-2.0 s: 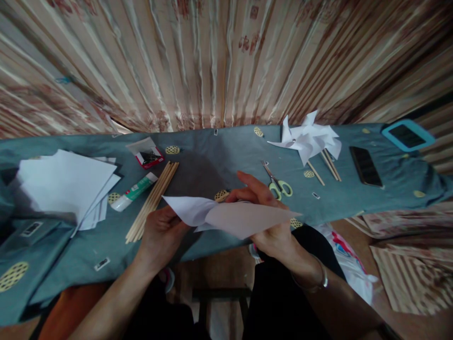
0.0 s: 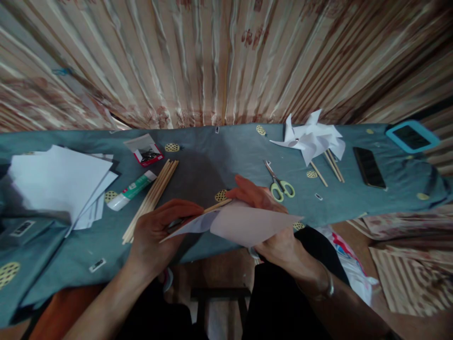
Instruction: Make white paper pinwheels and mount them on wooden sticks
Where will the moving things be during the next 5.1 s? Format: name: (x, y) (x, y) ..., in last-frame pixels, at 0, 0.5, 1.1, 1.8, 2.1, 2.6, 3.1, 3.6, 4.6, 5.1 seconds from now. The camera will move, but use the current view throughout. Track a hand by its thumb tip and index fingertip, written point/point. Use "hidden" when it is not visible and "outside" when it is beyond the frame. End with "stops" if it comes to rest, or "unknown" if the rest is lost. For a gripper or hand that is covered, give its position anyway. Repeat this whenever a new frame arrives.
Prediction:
white paper pinwheel: (223, 221) (222, 221) (223, 222) (222, 220) (220, 206) (223, 193) (216, 159) (209, 149) (227, 158) (225, 153)
wooden stick: (202, 212) (201, 213) (202, 214) (202, 214) (198, 210) (192, 204) (194, 189) (193, 190) (210, 206) (210, 199)
left hand: (202, 218)/(206, 217) (201, 218)/(207, 218) (203, 220)/(209, 219) (201, 219)/(207, 218) (199, 213)/(205, 206) (199, 206)/(201, 203) (197, 191)/(197, 185) (199, 191)/(196, 181) (218, 206)/(212, 198) (215, 206)/(210, 201)
right hand: (232, 219)/(231, 178) (231, 221)/(234, 180) (232, 221)/(230, 190) (234, 214)/(223, 196) (234, 205)/(227, 185) (234, 192)/(233, 169) (269, 157)/(256, 150) (242, 166)/(232, 170) (210, 195)/(213, 187) (240, 175)/(236, 175)

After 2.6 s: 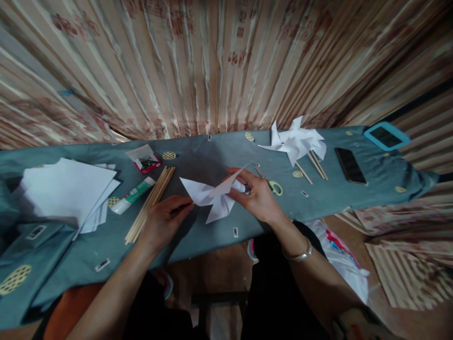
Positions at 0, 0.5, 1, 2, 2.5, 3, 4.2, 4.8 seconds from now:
white paper pinwheel: (216, 194) (208, 164) (202, 156) (217, 163) (216, 158) stops
wooden stick: (188, 205) (189, 191) (189, 192) (204, 205) (205, 200) (203, 197) stops
left hand: (194, 206)/(197, 204) (192, 193)/(192, 188) (194, 192)/(191, 185) (210, 204)/(206, 199) stops
right hand: (225, 192)/(224, 172) (251, 160)/(243, 154) (229, 168)/(222, 173) (203, 195)/(206, 189) (228, 176)/(226, 177) (234, 173)/(231, 173) (249, 161)/(247, 157) (237, 174)/(235, 171)

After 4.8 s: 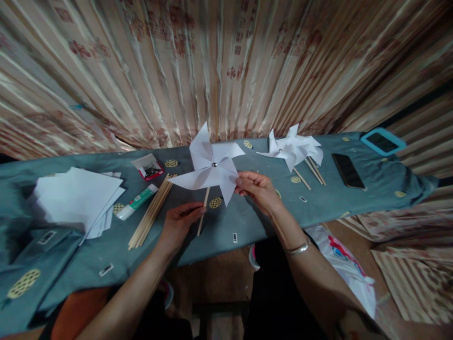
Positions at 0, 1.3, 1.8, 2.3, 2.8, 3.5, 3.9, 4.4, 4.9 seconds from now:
white paper pinwheel: (214, 164) (215, 165) (210, 164) (209, 163) (211, 164) (211, 164) (214, 166) (214, 166) (200, 158)
wooden stick: (205, 202) (203, 211) (202, 202) (202, 201) (205, 201) (203, 205) (205, 207) (204, 207) (198, 199)
right hand: (235, 181)/(234, 178) (244, 172)/(247, 165) (234, 182)/(235, 177) (224, 189)/(228, 187) (218, 195)/(222, 197) (229, 187)/(230, 193) (243, 172)/(244, 162) (240, 175)/(241, 170) (228, 184)/(229, 184)

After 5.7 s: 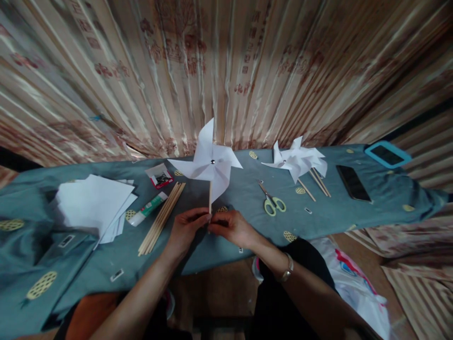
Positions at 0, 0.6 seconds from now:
white paper pinwheel: (212, 161) (225, 169)
right hand: (208, 228)/(210, 232) (242, 190)/(235, 188)

